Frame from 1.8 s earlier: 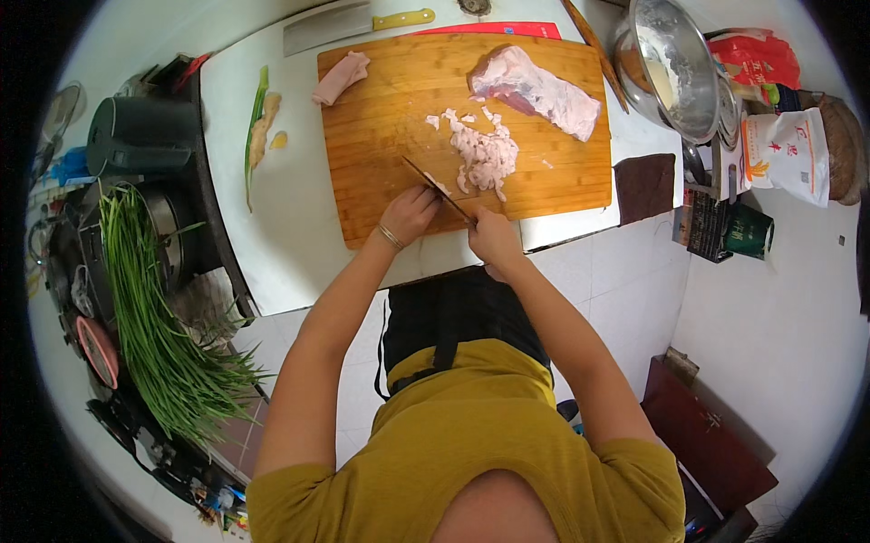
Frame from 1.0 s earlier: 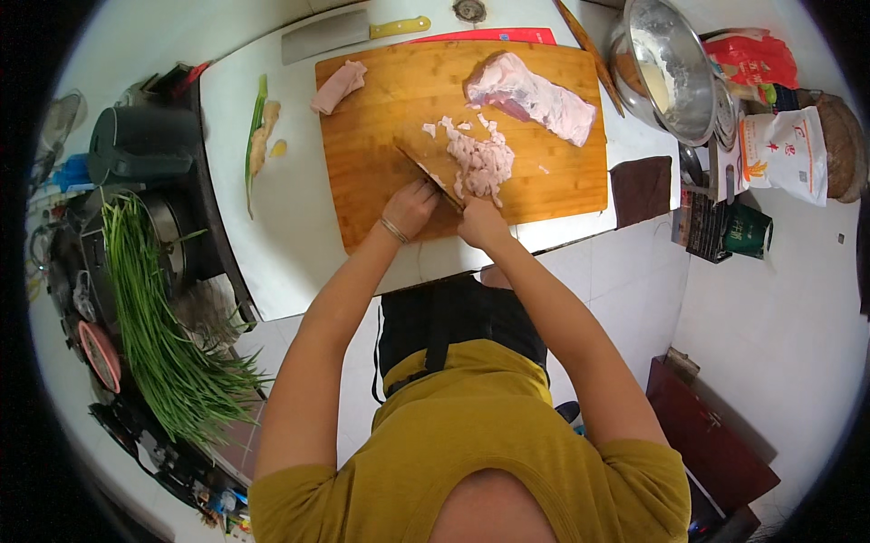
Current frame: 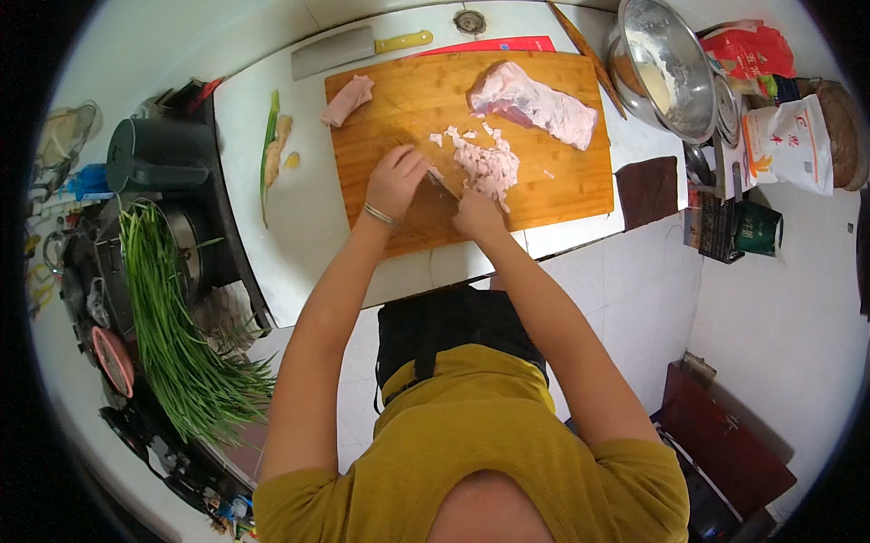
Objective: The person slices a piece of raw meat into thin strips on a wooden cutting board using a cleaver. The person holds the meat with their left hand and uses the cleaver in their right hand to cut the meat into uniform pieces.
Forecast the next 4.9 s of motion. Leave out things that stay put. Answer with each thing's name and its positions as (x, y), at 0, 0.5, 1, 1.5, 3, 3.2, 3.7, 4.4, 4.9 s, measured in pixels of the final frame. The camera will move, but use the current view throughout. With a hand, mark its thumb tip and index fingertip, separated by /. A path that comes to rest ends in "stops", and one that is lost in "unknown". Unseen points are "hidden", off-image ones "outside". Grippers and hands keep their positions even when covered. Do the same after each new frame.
black-handled cleaver: (440, 183) (438, 173) (500, 173) (570, 175) (466, 165) (450, 152) (487, 198) (503, 167) (471, 143)
large slab of raw pork: (533, 103) (533, 103) (533, 103) (540, 101) (386, 148) (391, 156) (417, 161) (416, 170) (413, 170)
left hand: (422, 172)/(429, 160) (421, 155)/(423, 137) (474, 169)/(479, 165) (520, 130)/(531, 105) (375, 163)/(377, 128) (381, 160)/(387, 139) (409, 158)/(409, 155) (452, 173)/(465, 151) (470, 180)/(474, 156)
right hand: (460, 216)/(461, 203) (460, 204)/(462, 196) (499, 220)/(509, 222) (561, 213)/(564, 217) (480, 195)/(487, 196) (458, 181)/(467, 187) (517, 217)/(526, 218) (516, 204)/(520, 207) (492, 177)/(500, 178)

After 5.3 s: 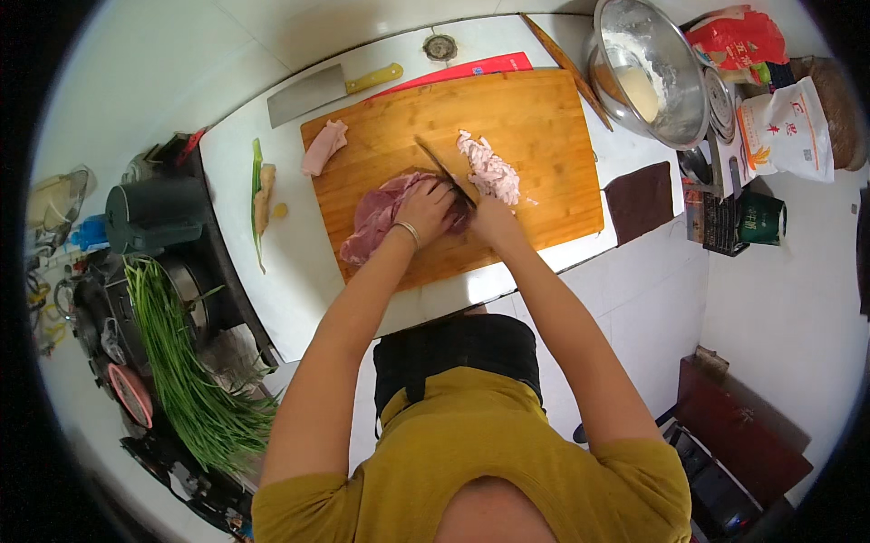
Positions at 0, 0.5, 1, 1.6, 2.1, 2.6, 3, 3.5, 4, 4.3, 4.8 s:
black-handled cleaver: (449, 175) (464, 171) (470, 207) (460, 195) (471, 222) (479, 178) (462, 208) (452, 186) (468, 219) (453, 184) (476, 151)
left hand: (452, 217)/(453, 196) (451, 225)/(459, 204) (449, 216)/(458, 207) stops
right hand: (477, 219)/(477, 205) (481, 212)/(490, 206) (483, 245)/(491, 248) (478, 242)/(477, 221) (486, 262)/(491, 250) (489, 219)/(498, 212) (475, 246)/(481, 245) (472, 236)/(474, 215) (482, 257)/(481, 239) (467, 233)/(470, 223) (493, 194)/(497, 188)

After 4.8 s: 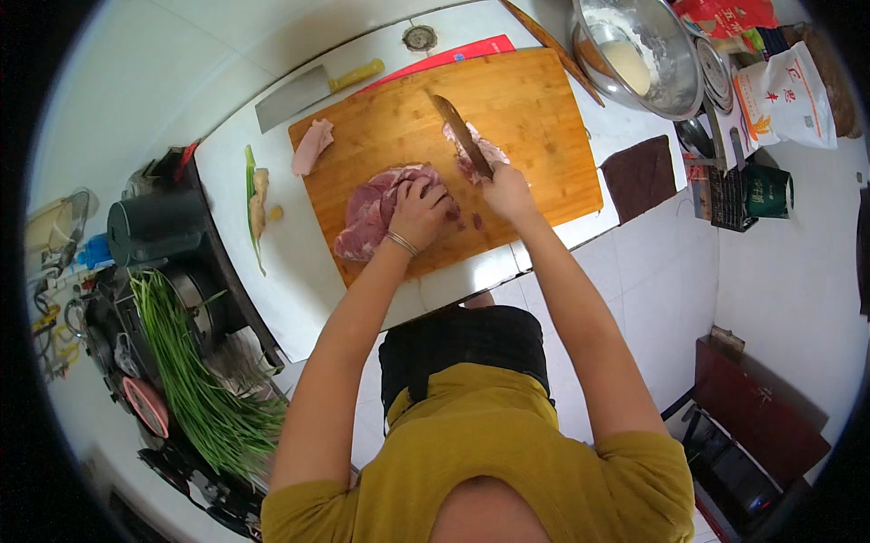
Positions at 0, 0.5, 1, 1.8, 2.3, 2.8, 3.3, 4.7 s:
black-handled cleaver: (464, 137) (512, 168) (506, 176) (457, 205) (441, 180) (433, 167) (457, 210) (439, 185)
left hand: (441, 211)/(449, 201) (481, 231)/(485, 226) (462, 223)/(471, 208) (434, 207)/(442, 199) (434, 209)/(438, 200) (436, 211)/(439, 199) (436, 208)/(440, 197) (428, 208)/(437, 196)
right hand: (484, 179)/(489, 173) (514, 211)/(519, 212) (511, 220)/(516, 221) (473, 243)/(477, 238) (458, 226)/(463, 211) (455, 217)/(459, 205) (471, 244)/(472, 230) (457, 228)/(465, 218)

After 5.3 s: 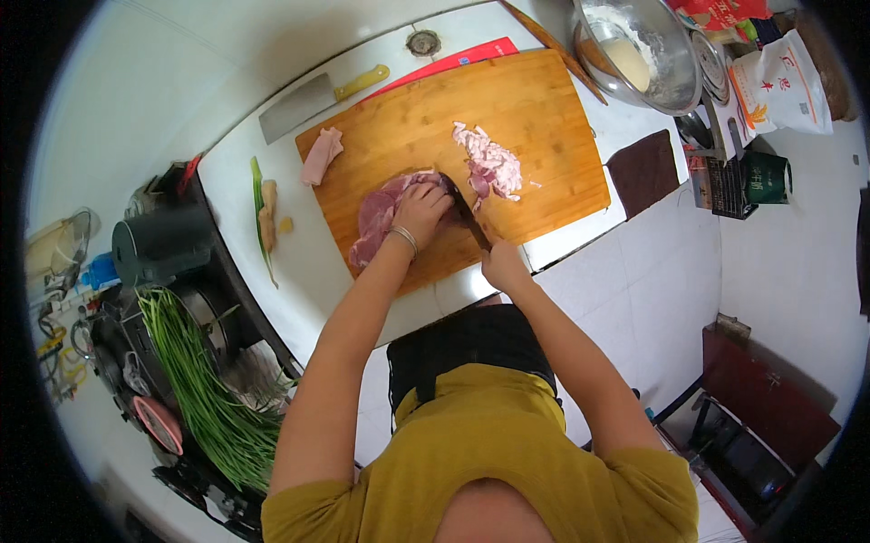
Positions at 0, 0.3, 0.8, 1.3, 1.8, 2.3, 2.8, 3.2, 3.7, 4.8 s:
black-handled cleaver: (468, 213) (450, 186) (461, 210) (456, 194) (458, 188) (442, 173) (456, 176) (457, 208) (444, 183) (443, 187)
right hand: (482, 247)/(482, 230) (475, 229)/(474, 210) (477, 252)/(478, 225) (478, 236)/(481, 224) (478, 229)/(483, 223) (465, 213)/(469, 207) (480, 212)/(482, 207) (473, 245)/(477, 239) (465, 237)/(467, 216) (462, 233)/(464, 213)

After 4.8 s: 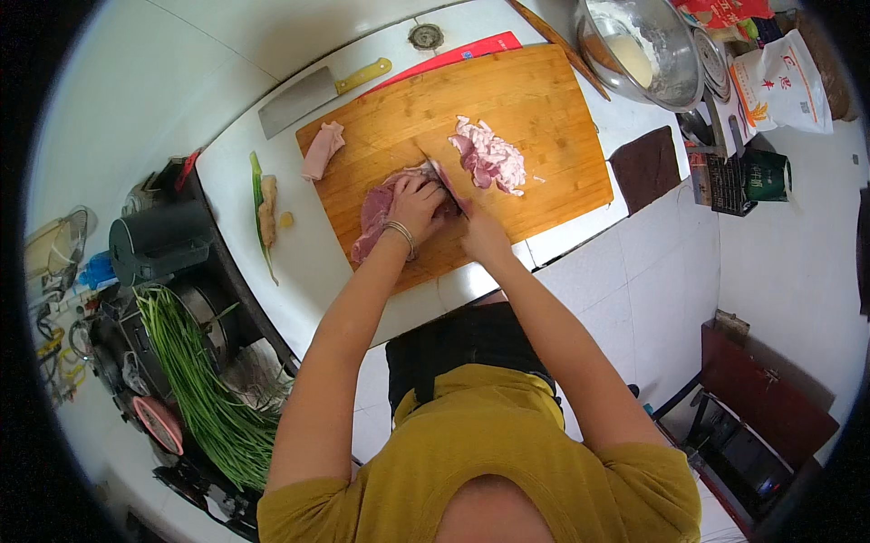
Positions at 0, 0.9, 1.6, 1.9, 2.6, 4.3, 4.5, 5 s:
black-handled cleaver: (446, 183) (432, 155) (470, 171) (471, 178) (473, 181) (456, 203) (427, 164) (437, 177)
right hand: (465, 229)/(467, 209) (460, 204)/(460, 184) (485, 208)/(492, 203) (480, 218)/(489, 220) (485, 226)/(489, 219) (474, 240)/(475, 230) (455, 215)/(456, 205) (462, 219)/(461, 196)

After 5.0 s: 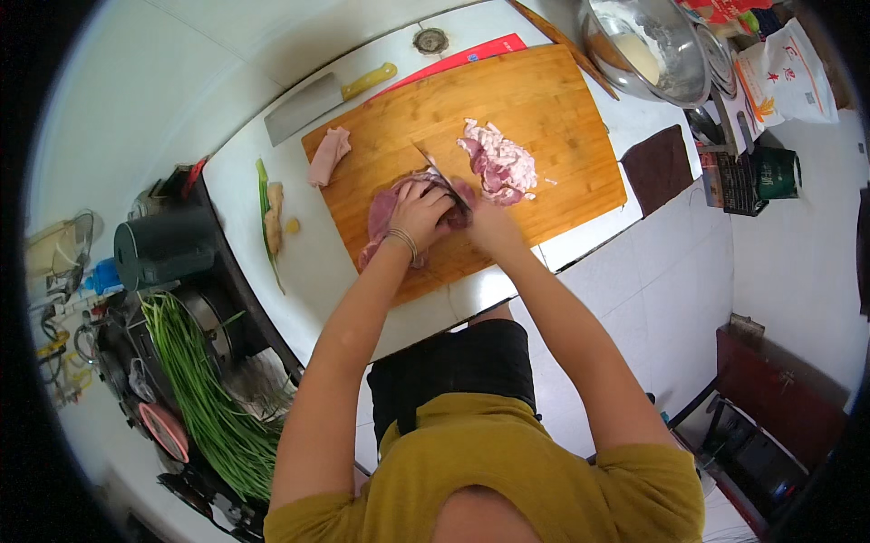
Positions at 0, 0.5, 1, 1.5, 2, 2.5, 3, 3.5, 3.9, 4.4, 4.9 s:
black-handled cleaver: (446, 182) (474, 216) (473, 195) (433, 149) (455, 156) (463, 203) (461, 200) (430, 162) (429, 160) (447, 186) (468, 209)
right hand: (472, 224)/(470, 201) (488, 252)/(489, 230) (492, 238)/(498, 231) (460, 194)/(466, 186) (478, 197)/(484, 188) (481, 242)/(486, 233) (480, 244)/(484, 237) (464, 213)/(470, 208) (460, 209)/(461, 192) (474, 228)/(474, 211) (487, 246)/(491, 232)

